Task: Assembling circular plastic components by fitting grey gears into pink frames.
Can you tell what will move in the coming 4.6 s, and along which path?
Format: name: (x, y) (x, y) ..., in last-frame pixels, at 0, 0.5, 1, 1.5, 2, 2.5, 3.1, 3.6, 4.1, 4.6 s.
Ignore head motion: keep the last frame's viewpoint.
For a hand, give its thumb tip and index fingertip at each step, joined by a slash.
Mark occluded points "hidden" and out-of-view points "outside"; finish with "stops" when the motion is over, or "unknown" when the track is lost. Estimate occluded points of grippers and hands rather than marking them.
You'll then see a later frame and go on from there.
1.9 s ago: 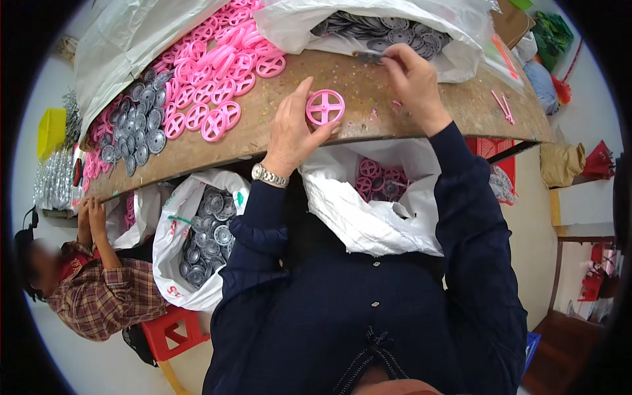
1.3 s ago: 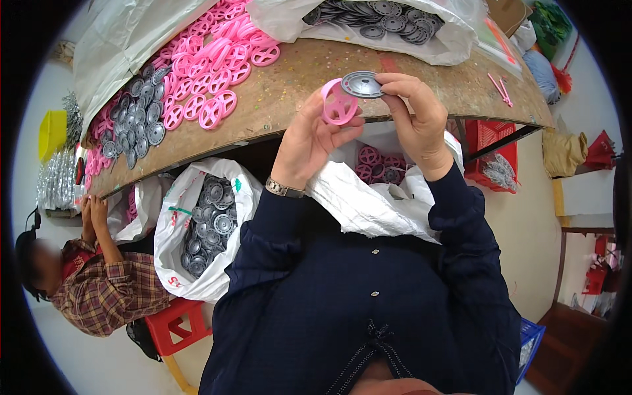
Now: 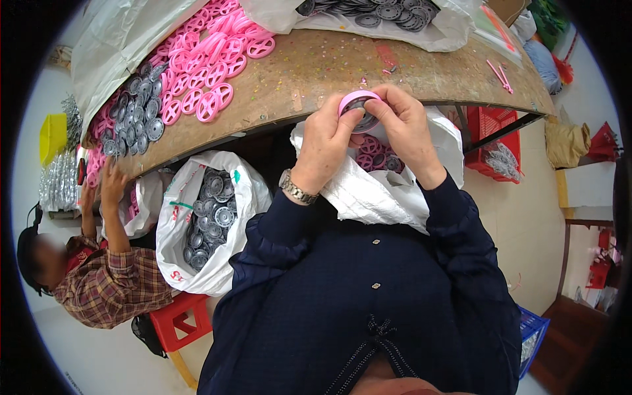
pink spoked wheel frame: (359, 107) (358, 109) (363, 112) (379, 121) hidden hidden hidden hidden hidden hidden
grey gear disc: (360, 114) (358, 111) (363, 115) (378, 125) hidden hidden hidden hidden hidden hidden
pink spoked wheel frame: (207, 107) (207, 107) (207, 107) (207, 107) (211, 103) (225, 96) (241, 92) (327, 85) (320, 89) (296, 79)
left hand: (358, 111)/(359, 106) (345, 110)/(354, 103) (353, 121)/(355, 101) (313, 107)/(298, 84) (225, 100)/(191, 94) (239, 98)/(205, 85) (261, 96)/(216, 74) (330, 101)/(301, 66) (303, 80)/(323, 79) (286, 76)/(292, 75)
right hand: (368, 102)/(364, 102) (369, 102)/(361, 102) (361, 114)/(359, 104) (380, 124)/(381, 117) (395, 150)/(392, 137) (374, 136)/(368, 123) (359, 123)/(353, 113) (339, 86)/(339, 82) (345, 90)/(332, 79) (368, 20)/(376, 15)

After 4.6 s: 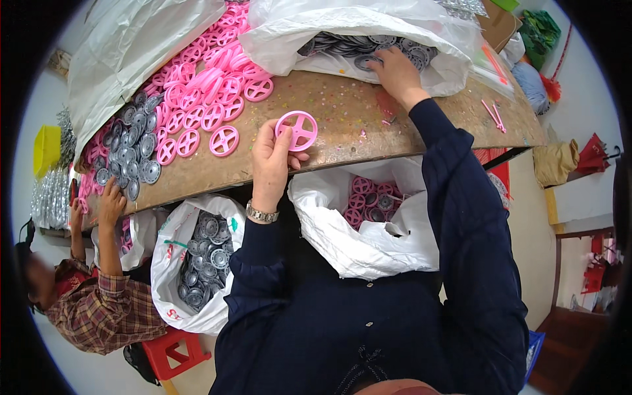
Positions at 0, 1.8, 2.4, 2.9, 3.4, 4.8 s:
pink spoked wheel frame: (296, 130) (337, 154) (352, 171) (365, 171) (382, 176) hidden
grey gear disc: (369, 62) (337, 152) (351, 170) (363, 169) (382, 175) hidden
pink spoked wheel frame: (224, 140) (224, 140) (224, 140) (224, 140) (224, 140) (282, 122)
left hand: (286, 127)/(292, 124) (326, 158)/(330, 141) (340, 164)/(345, 156) (358, 180)/(356, 152) (320, 162)/(302, 132) (289, 132)/(270, 111)
right hand: (367, 62)/(375, 55) (348, 151)/(349, 134) (359, 167)/(356, 158) (363, 166)/(358, 160) (382, 169)/(379, 163) (364, 62)/(383, 55)

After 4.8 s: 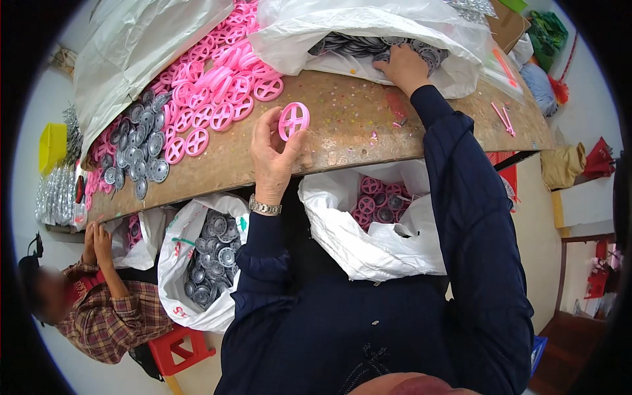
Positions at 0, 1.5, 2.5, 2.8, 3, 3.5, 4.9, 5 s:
pink spoked wheel frame: (293, 121) (360, 163) (368, 176) (370, 180) (372, 180) (392, 191) hidden hidden
grey gear disc: (383, 59) (355, 159) (365, 174) (367, 175) (368, 176) (391, 192) hidden hidden
left hand: (300, 132)/(280, 110) (328, 146)/(352, 141) (359, 175)/(361, 158) (364, 178)/(364, 155) (369, 185)/(366, 150) (338, 143)/(331, 121) (343, 162)/(347, 150) (343, 158)/(348, 144)
right hand: (375, 62)/(394, 55) (365, 158)/(361, 136) (371, 162)/(367, 161) (372, 163)/(369, 161) (367, 172)/(365, 165) (394, 185)/(396, 178) (365, 132)/(355, 122) (363, 131)/(355, 120)

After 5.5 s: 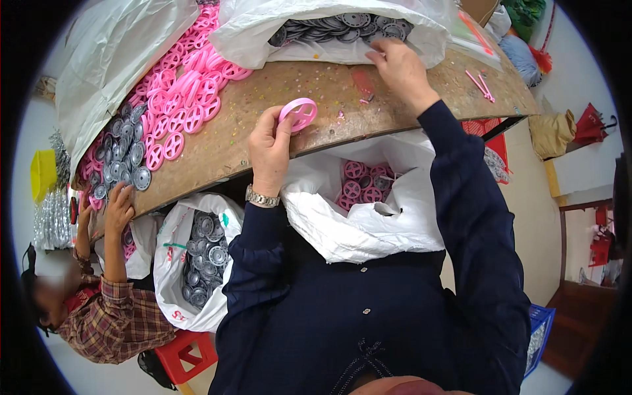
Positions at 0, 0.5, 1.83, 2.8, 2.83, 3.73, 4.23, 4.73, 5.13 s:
pink spoked wheel frame: (297, 115) (299, 116) (314, 115) (343, 138) (344, 139) (349, 140) hidden hidden hidden
grey gear disc: hidden (376, 42) (324, 112) (343, 145) (344, 144) (346, 156) hidden hidden hidden
left hand: (289, 117)/(290, 111) (288, 118)/(289, 112) (302, 115)/(311, 107) (335, 146)/(336, 130) (337, 146)/(336, 128) (350, 162)/(344, 128) (233, 116)/(210, 106) (205, 115)/(192, 112) (213, 116)/(202, 113)
right hand: (369, 53)/(375, 45) (370, 41)/(385, 32) (336, 108)/(341, 104) (352, 139)/(349, 131) (352, 138)/(350, 131) (352, 148)/(347, 143) (380, 175)/(381, 160) (373, 122)/(370, 118) (375, 47)/(390, 41)

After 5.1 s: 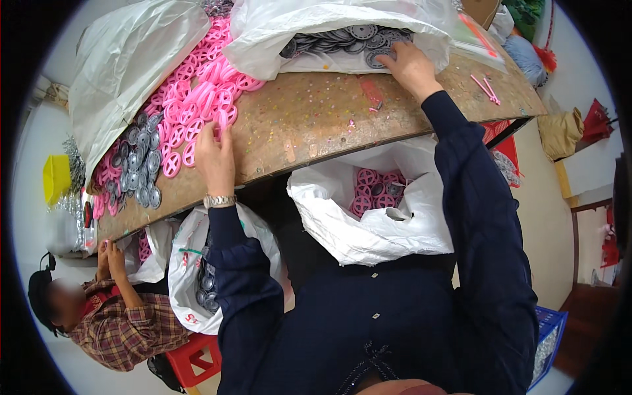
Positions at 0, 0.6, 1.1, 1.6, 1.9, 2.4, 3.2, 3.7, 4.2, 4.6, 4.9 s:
pink spoked wheel frame: (219, 124) (293, 123) (321, 125) (337, 145) (342, 151) (346, 141) (382, 176) hidden hidden hidden hidden
grey gear disc: (380, 58) (378, 54) (324, 127) (337, 154) (342, 162) (346, 147) (379, 183) hidden hidden hidden hidden
pink spoked wheel frame: (191, 154) (191, 154) (191, 154) (191, 154) (191, 154) (191, 154) (191, 154) (196, 149) (223, 137) (287, 128) (315, 125)
grey gear disc: hidden hidden (383, 59) (383, 59) (383, 59) (383, 59) (383, 59) (383, 59) (383, 57) (382, 53) (348, 109)
left hand: (226, 127)/(215, 124) (270, 127)/(284, 122) (294, 124)/(312, 121) (325, 146)/(332, 138) (333, 150)/(333, 146) (342, 157)/(337, 134) (230, 146)/(215, 135) (204, 149)/(190, 145) (219, 142)/(220, 138) (265, 129)/(284, 120) (290, 122)/(310, 114)
right hand: (379, 56)/(393, 49) (376, 52)/(389, 50) (334, 121)/(341, 119) (346, 146)/(342, 134) (350, 154)/(349, 142) (351, 148)/(349, 137) (388, 178)/(389, 167) (386, 127)/(387, 123) (378, 55)/(399, 49) (382, 52)/(393, 50) (357, 106)/(359, 107)

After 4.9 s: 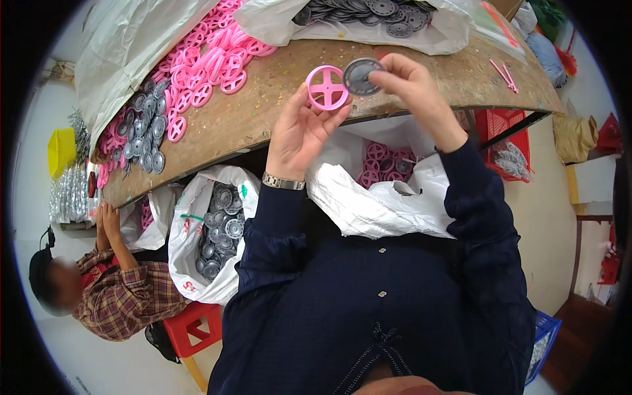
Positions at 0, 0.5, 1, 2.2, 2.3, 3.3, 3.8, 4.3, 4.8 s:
pink spoked wheel frame: (327, 88) (361, 103) (364, 116) (378, 133) (379, 134) hidden hidden hidden hidden
grey gear disc: (363, 76) (360, 105) (362, 118) (380, 136) (380, 137) hidden hidden hidden hidden
pink spoked wheel frame: (233, 81) (233, 81) (233, 81) (233, 81) (233, 81) (259, 86) (265, 84) (288, 86) (330, 104)
grey gear disc: hidden hidden hidden hidden hidden (399, 29) (399, 29) (380, 35) (332, 101)
left hand: (301, 86)/(323, 80) (334, 99)/(357, 95) (362, 125)/(360, 109) (355, 134)/(348, 115) (346, 129)/(339, 109) (273, 93)/(248, 84) (277, 90)/(254, 79) (298, 92)/(273, 71) (348, 116)/(321, 78)
right hand: (372, 74)/(375, 75) (367, 102)/(366, 87) (370, 113)/(372, 105) (382, 131)/(380, 127) (385, 131)/(384, 128) (406, 64)/(405, 60) (393, 30)/(413, 24) (395, 34)/(396, 32) (360, 104)/(356, 97)

